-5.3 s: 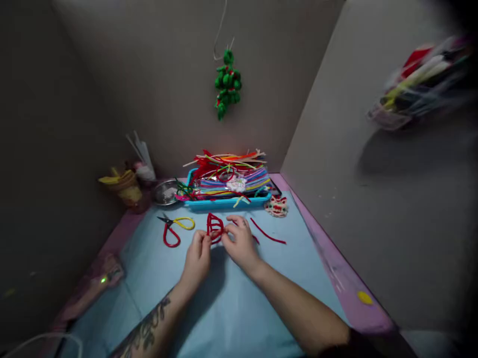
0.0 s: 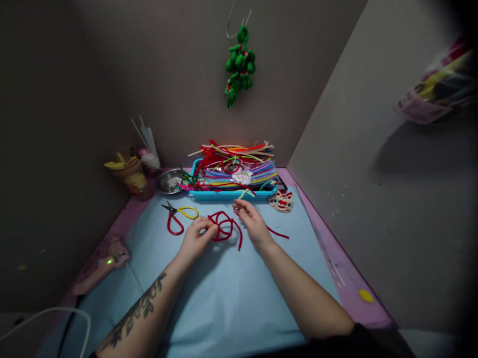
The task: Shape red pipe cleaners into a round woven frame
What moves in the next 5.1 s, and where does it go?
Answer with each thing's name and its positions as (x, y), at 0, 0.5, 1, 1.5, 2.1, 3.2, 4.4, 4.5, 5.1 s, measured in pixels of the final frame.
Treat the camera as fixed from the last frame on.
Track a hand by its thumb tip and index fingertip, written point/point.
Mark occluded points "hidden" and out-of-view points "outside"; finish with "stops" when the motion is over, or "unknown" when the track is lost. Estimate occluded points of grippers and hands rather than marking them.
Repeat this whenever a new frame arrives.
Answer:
left hand: (217, 226)/(217, 234) (220, 230)/(220, 237) (215, 224)/(216, 229) (215, 225)/(219, 229) (216, 226)/(218, 229) (209, 221)/(209, 223) (217, 227)/(218, 227) stops
right hand: (237, 210)/(233, 204) (231, 213)/(232, 217) (224, 225)/(218, 224) (221, 226)/(218, 228) (221, 225)/(219, 227) (225, 221)/(230, 227) (228, 217)/(232, 224) (229, 217)/(232, 224) (235, 212)/(231, 219)

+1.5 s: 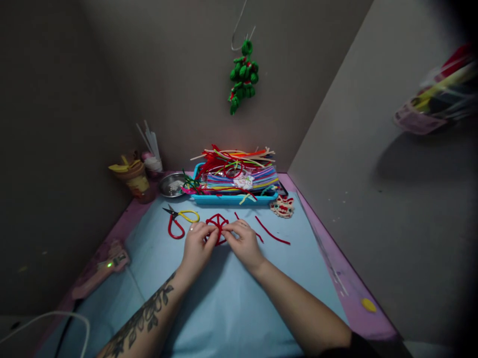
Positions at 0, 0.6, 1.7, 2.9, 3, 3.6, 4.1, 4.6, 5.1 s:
left hand: (217, 230)/(220, 233) (218, 231)/(220, 233) (211, 225)/(210, 227) (219, 231)/(220, 232) (218, 229)/(217, 234) (219, 230)/(217, 234) (208, 222)/(210, 223) (208, 225)/(208, 226) (207, 224)/(207, 227)
right hand: (223, 230)/(220, 233) (223, 229)/(221, 231) (227, 226)/(232, 232) (230, 222)/(234, 229) (231, 221)/(234, 229) (237, 217)/(233, 223) (228, 225)/(230, 226) stops

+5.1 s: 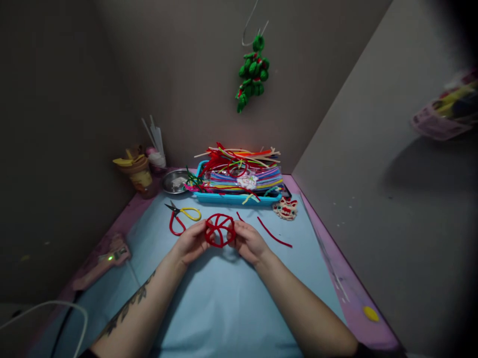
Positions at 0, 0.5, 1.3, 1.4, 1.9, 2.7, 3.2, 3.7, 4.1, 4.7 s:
red pipe cleaner round frame: (220, 230) (219, 224) (228, 228) (227, 227) (230, 225) (220, 216) (226, 229) (228, 223) stops
left hand: (209, 222)/(209, 225) (212, 222)/(213, 225) (221, 229)/(219, 235) (218, 226)/(220, 232) (226, 234)/(222, 240) (218, 225)/(217, 228) (224, 236)/(220, 240) (229, 234)/(226, 239) (226, 231)/(222, 236) (226, 234)/(223, 236)
right hand: (232, 225)/(231, 228) (237, 219)/(236, 219) (234, 222)/(234, 220) (235, 221)/(234, 218) (237, 217)/(238, 219) (238, 216)/(236, 218) (233, 221)/(231, 217) (237, 215)/(234, 218) (230, 223)/(230, 223) (230, 225)/(231, 225)

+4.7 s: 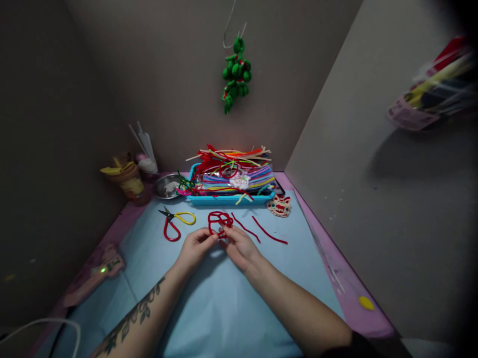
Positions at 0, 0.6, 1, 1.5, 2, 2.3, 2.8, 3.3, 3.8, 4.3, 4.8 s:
red pipe cleaner round frame: (220, 225) (214, 227) (216, 228) (214, 229) (202, 233) (208, 235) (212, 236) (209, 242) (203, 238) stops
cream and red lion face ornament: (279, 206) (279, 206) (279, 206) (279, 206) (279, 206) (278, 204) (280, 211) (200, 232) (194, 229) (192, 230) (193, 227)
left hand: (219, 236)/(216, 239) (205, 232)/(205, 236) (213, 234)/(207, 237) (201, 221)/(214, 220) (189, 220)/(206, 218) (196, 220)/(209, 219) (199, 220)/(212, 219) (192, 219)/(208, 216) (188, 217)/(204, 212) (193, 216)/(202, 214) unknown
right hand: (223, 227)/(224, 227) (224, 225)/(222, 229) (221, 229)/(221, 228) (221, 228)/(222, 235) (249, 213)/(245, 213) (283, 196)/(283, 193) (282, 198)/(282, 202) (208, 216)/(206, 219) (201, 212)/(202, 213) (198, 214)/(198, 215) (201, 209)/(201, 209)

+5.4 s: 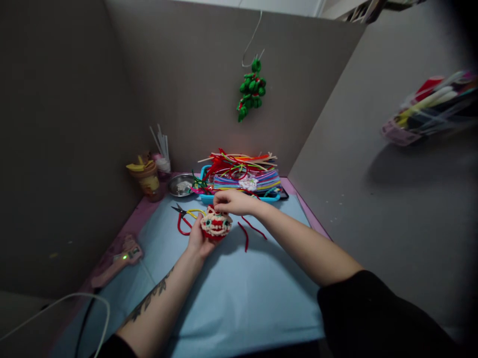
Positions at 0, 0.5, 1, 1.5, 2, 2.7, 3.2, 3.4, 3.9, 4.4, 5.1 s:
red pipe cleaner round frame: (215, 234) (215, 234) (219, 232) (214, 221) (222, 222) (240, 217) (233, 228) (235, 227) (233, 224) (228, 222) (236, 226)
cream and red lion face ornament: (217, 222) (217, 221) (221, 219) (288, 195) (287, 201) stops
left hand: (203, 213)/(214, 210) (203, 213)/(217, 209) (205, 213)/(225, 212) (201, 214)/(212, 213) (212, 215)/(219, 212) (228, 223)/(228, 220) (230, 226)/(230, 216) (228, 224)/(222, 216) (232, 226)/(221, 217) (228, 221)/(216, 214) (236, 229)/(224, 218)
right hand: (217, 209)/(217, 210) (217, 208)/(218, 208) (218, 203)/(222, 204) (291, 186)/(292, 188) (267, 204)/(264, 199) (250, 216)/(250, 217) (242, 222)/(242, 227) (243, 220)/(242, 225) (243, 218)/(240, 220) (235, 232)/(232, 228) (243, 219)/(243, 223)

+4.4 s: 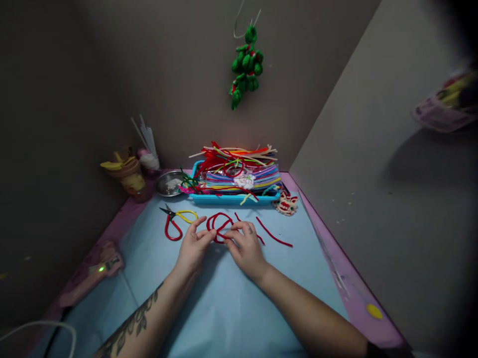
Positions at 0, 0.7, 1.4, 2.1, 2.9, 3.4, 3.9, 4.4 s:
red pipe cleaner round frame: (220, 228) (229, 233) (222, 227) (218, 222) (218, 226) (224, 238) (225, 267) (228, 276)
left hand: (218, 228)/(207, 218) (227, 237)/(216, 222) (217, 228)/(209, 218) (212, 224)/(202, 214) (213, 225)/(198, 217) (220, 241)/(210, 211) (224, 251)/(228, 223) (224, 256)/(222, 256)
right hand: (228, 239)/(224, 235) (237, 224)/(237, 228) (231, 228)/(232, 232) (224, 240)/(220, 231) (224, 237)/(223, 229) (233, 233)/(227, 228) (227, 246)/(225, 250) (227, 256)/(225, 255)

